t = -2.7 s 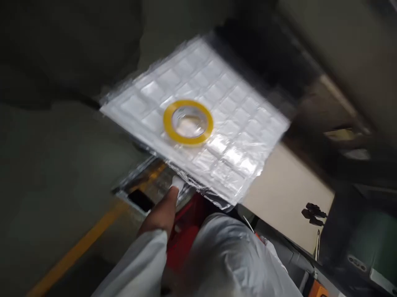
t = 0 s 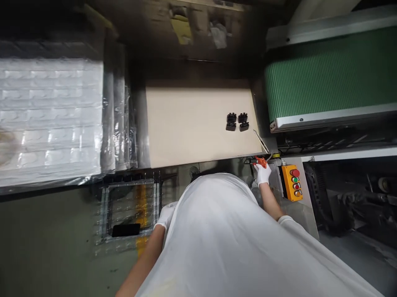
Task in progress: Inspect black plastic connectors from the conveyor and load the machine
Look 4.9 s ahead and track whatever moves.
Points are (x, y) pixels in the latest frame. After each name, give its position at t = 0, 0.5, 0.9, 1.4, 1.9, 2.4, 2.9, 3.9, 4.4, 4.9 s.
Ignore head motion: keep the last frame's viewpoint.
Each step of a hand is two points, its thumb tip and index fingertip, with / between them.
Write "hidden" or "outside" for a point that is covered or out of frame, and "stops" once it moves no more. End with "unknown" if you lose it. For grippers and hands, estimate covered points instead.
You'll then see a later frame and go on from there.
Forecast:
black plastic connector: (231, 127) (231, 127) (231, 127) (234, 125) (234, 138) stops
black plastic connector: (244, 126) (244, 126) (244, 126) (244, 127) (244, 141) stops
black plastic connector: (231, 118) (231, 118) (231, 118) (231, 118) (231, 118) (235, 118) (228, 129) (230, 128) stops
black plastic connector: (243, 117) (243, 117) (243, 117) (243, 117) (243, 117) (242, 120) (240, 130) (244, 128) stops
left hand: (184, 191)/(184, 192) (196, 191)/(191, 192) (198, 185)/(195, 184) (231, 130)/(234, 122) (232, 142)/(233, 138) (233, 121)/(233, 118) (231, 130)/(231, 131) (299, 107)/(290, 107) (318, 118)/(318, 114) (313, 91)/(302, 84)
right hand: (256, 163)/(259, 160) (261, 164)/(261, 160) (259, 168)/(259, 162) (251, 136)/(246, 128) (247, 142)/(243, 138) (246, 120)/(242, 116) (245, 130)/(243, 128) outside unknown

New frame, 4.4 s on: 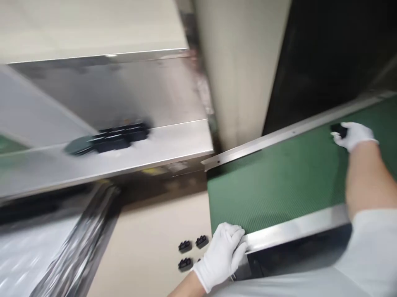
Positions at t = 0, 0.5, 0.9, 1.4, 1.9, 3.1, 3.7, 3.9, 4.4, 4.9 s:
black plastic connector: (314, 155) (278, 150) (223, 197) (146, 265) outside outside (78, 293) (83, 292) outside outside
black plastic connector: (309, 136) (268, 141) (150, 241) (77, 282) outside outside (79, 289) (83, 288) outside outside
left hand: (243, 246)/(245, 236) (218, 224)/(219, 207) (133, 227)/(154, 226) outside/(85, 259) outside outside/(49, 273) outside/(86, 258) outside/(92, 256) outside/(57, 281) outside/(47, 281)

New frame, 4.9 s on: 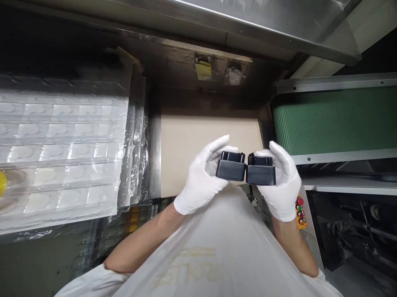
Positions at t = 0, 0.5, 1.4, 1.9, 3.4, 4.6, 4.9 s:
black plastic connector: (261, 170) (259, 174) (243, 171) (250, 161) (254, 190) (260, 192) (250, 203)
black plastic connector: (231, 167) (230, 169) (228, 169) (219, 163) (225, 180) (227, 175) (228, 176)
left hand: (241, 175)/(229, 138) (241, 175)/(226, 138) (232, 166)/(228, 137) (221, 150)/(227, 155) (235, 184)/(244, 164) (230, 173)/(243, 169) (227, 178)/(236, 178)
right hand: (249, 174)/(268, 143) (246, 177)/(270, 145) (244, 171)/(237, 151) (253, 156)/(244, 151) (237, 194)/(232, 184) (248, 197)/(231, 171) (251, 201)/(216, 185)

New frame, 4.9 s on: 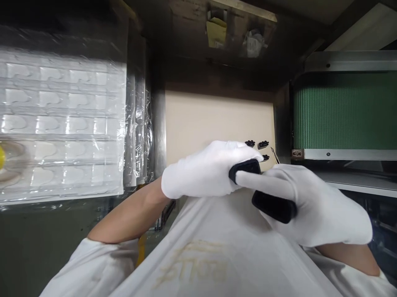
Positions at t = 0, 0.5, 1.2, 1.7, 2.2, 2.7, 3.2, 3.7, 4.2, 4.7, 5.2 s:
black plastic connector: (274, 205) (281, 198) (315, 213) (294, 184) (297, 180) (290, 178) (291, 184) (296, 186) (280, 212) (306, 186) (302, 182)
black plastic connector: (245, 169) (240, 175) (234, 155) (238, 172) (236, 164) (233, 174) (244, 180) (251, 180) (249, 181) (249, 180) (250, 164)
left hand: (243, 171)/(255, 173) (251, 172)/(261, 181) (253, 162)/(266, 146) (253, 166)/(267, 155) (255, 174)/(263, 154) (258, 180)/(264, 163) (264, 185)/(269, 168) (266, 184)/(274, 177) (257, 183)/(269, 178) (258, 183)/(267, 170) (257, 172)/(257, 155)
right hand: (270, 200)/(234, 181) (271, 199)/(251, 195) (283, 225)/(273, 202) (263, 187)/(266, 170) (262, 187)/(269, 168) (257, 180)/(266, 163) (270, 180)/(273, 169) (271, 184)/(277, 171) (278, 201)/(250, 190) (277, 188)/(288, 170) (281, 179)/(304, 172)

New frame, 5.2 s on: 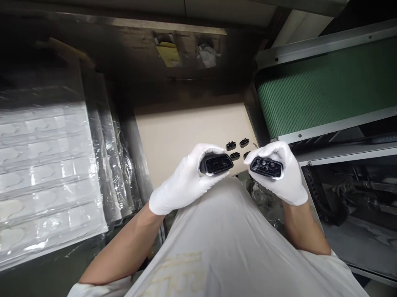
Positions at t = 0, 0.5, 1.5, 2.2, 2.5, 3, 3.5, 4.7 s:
black plastic connector: (266, 167) (268, 172) (270, 176) (269, 163) (245, 136) (241, 135) stops
black plastic connector: (217, 164) (209, 166) (214, 168) (212, 165) (219, 134) (233, 135) stops
left hand: (227, 170)/(223, 154) (223, 169)/(214, 155) (229, 170)/(217, 157) (226, 167)/(217, 154) (224, 140)/(218, 137) (232, 142)/(229, 138) (222, 140)/(218, 138) (216, 148)/(213, 146)
right hand: (250, 170)/(264, 158) (248, 177)/(264, 159) (253, 183)/(263, 167) (249, 170)/(262, 152) (244, 141)/(244, 136) (245, 138)/(242, 136) (247, 143)/(247, 138) (246, 151)/(243, 147)

